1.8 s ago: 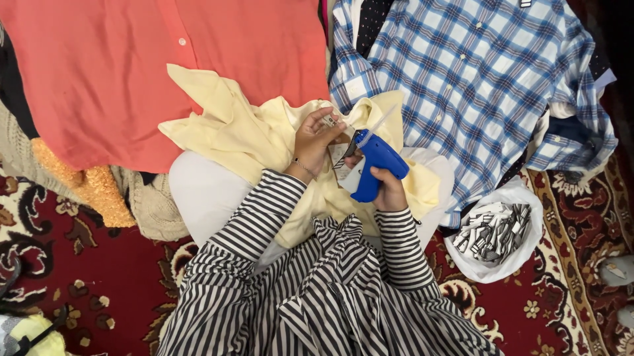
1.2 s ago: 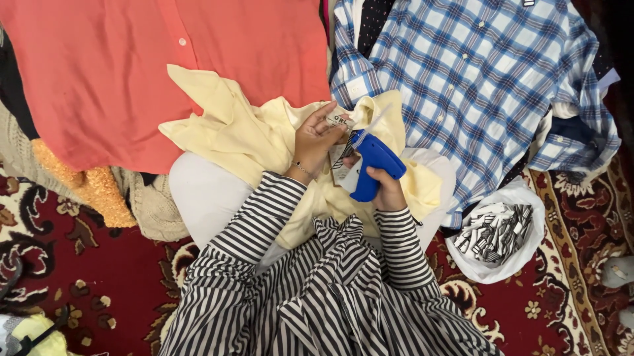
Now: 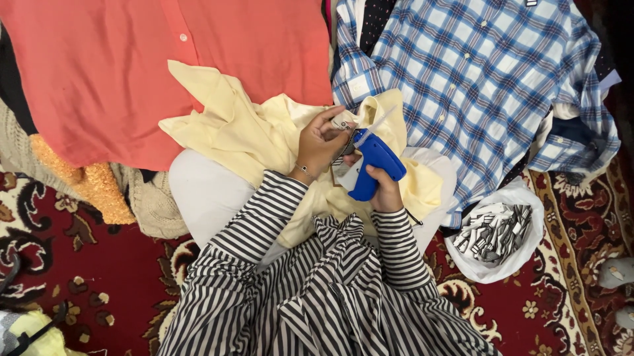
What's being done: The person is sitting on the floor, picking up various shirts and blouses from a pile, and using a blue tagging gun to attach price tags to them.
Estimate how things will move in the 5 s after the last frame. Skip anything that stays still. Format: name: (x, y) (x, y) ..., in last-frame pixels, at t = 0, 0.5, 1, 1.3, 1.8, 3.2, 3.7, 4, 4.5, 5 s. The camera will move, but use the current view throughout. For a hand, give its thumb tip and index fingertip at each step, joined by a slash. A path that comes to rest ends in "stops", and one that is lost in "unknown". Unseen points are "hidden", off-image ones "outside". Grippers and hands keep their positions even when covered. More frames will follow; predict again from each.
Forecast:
left hand: (349, 134)/(341, 107) (349, 137)/(342, 110) (352, 140)/(348, 114) (355, 141)/(352, 122) (354, 128)/(353, 135) (352, 138)/(360, 123) (348, 136)/(355, 124) (348, 136)/(355, 124) (349, 137)/(357, 125) (351, 139)/(355, 130)
right hand: (369, 167)/(360, 150) (364, 162)/(364, 149) (360, 160)/(352, 163) (360, 157)/(356, 158) (367, 162)/(366, 156) (367, 152)/(367, 144) (355, 146)/(353, 145) (353, 146)/(349, 148) (356, 146)/(353, 152) (359, 148)/(354, 155)

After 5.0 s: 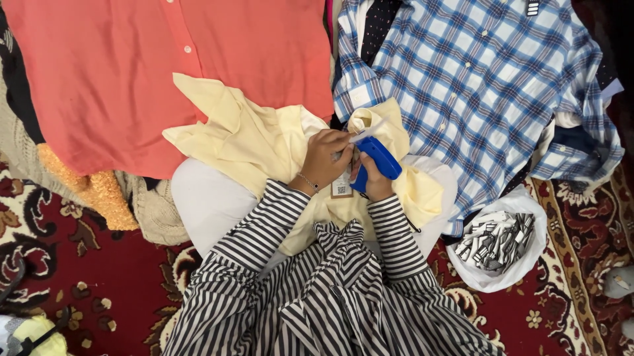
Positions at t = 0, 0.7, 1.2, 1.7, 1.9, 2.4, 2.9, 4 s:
price tag with striped label: (343, 178) (342, 179) (342, 179) (340, 178) (339, 179) (339, 178) (338, 176) (333, 162)
left hand: (352, 147)/(356, 138) (351, 147)/(355, 138) (352, 147)/(355, 138) (351, 146)/(353, 136) (352, 146)/(353, 135) (348, 144)/(349, 136) (344, 142)/(345, 133) (329, 129)/(327, 125)
right hand: (360, 156)/(355, 163) (362, 153)/(354, 168) (359, 155)/(354, 160) (360, 155)/(358, 152) (360, 154)/(361, 147) (355, 153)/(357, 146) (346, 153)/(351, 144) (355, 148)/(342, 156)

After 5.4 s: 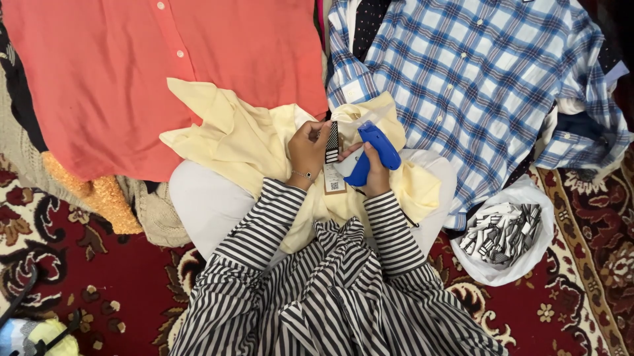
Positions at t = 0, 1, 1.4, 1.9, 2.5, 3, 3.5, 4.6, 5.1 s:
blue tagging gun: (374, 151) (375, 151) (375, 152) (385, 153) (383, 152) (380, 151) (379, 151) (497, 232) (492, 270)
pale yellow blouse: (281, 157) (282, 157) (282, 157) (282, 157) (282, 157) (283, 158) (280, 159) (307, 177) (307, 177)
price tag with striped label: (333, 160) (333, 160) (334, 160) (332, 160) (332, 159) (332, 160) (330, 162) (340, 178) (340, 178)
left hand: (329, 125)/(326, 127) (328, 125)/(325, 129) (327, 125)/(324, 129) (319, 125)/(317, 128) (323, 123)/(321, 127) (328, 122)/(327, 120) (323, 124)/(325, 121) (453, 220)/(469, 207) (476, 272)/(477, 247)
right hand: (368, 141)/(352, 149) (370, 141)/(354, 148) (370, 142)/(354, 149) (387, 139)/(367, 145) (385, 140)/(366, 145) (381, 139)/(363, 145) (381, 139)/(362, 145) (486, 234)/(474, 211) (478, 272)/(479, 264)

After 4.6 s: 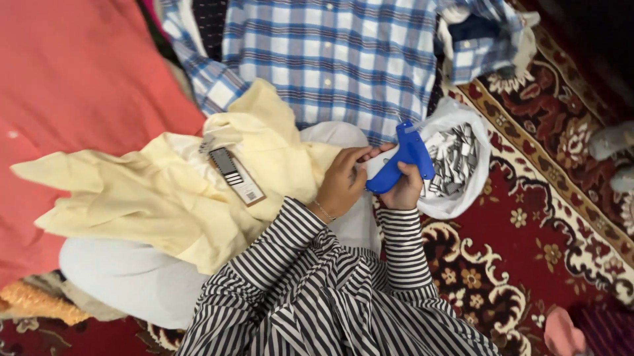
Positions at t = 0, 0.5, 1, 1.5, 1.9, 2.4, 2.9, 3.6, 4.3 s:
blue tagging gun: (406, 158) (436, 187) (429, 184) (415, 187) (408, 188) (415, 180) (403, 177) stops
pale yellow blouse: (198, 188) (198, 188) (198, 188) (198, 188) (198, 188) (198, 188) (198, 188) (209, 172) (216, 170)
price tag with striped label: (237, 178) (237, 178) (237, 178) (237, 178) (237, 178) (237, 178) (237, 178) (238, 155) (244, 152)
left hand: (362, 165)/(370, 146) (417, 197)/(413, 173) (411, 201)/(406, 188) (407, 198)/(401, 184) (404, 198)/(398, 186) (411, 192)/(408, 176) (359, 149)/(356, 124) (165, 124)/(165, 110) (157, 133)/(155, 130)
right hand: (399, 164)/(384, 146) (426, 193)/(427, 185) (417, 195)/(440, 184) (405, 199)/(428, 187) (401, 203)/(418, 188) (410, 188)/(427, 175) (356, 128)/(356, 117) (254, 94)/(231, 86) (248, 102)/(245, 93)

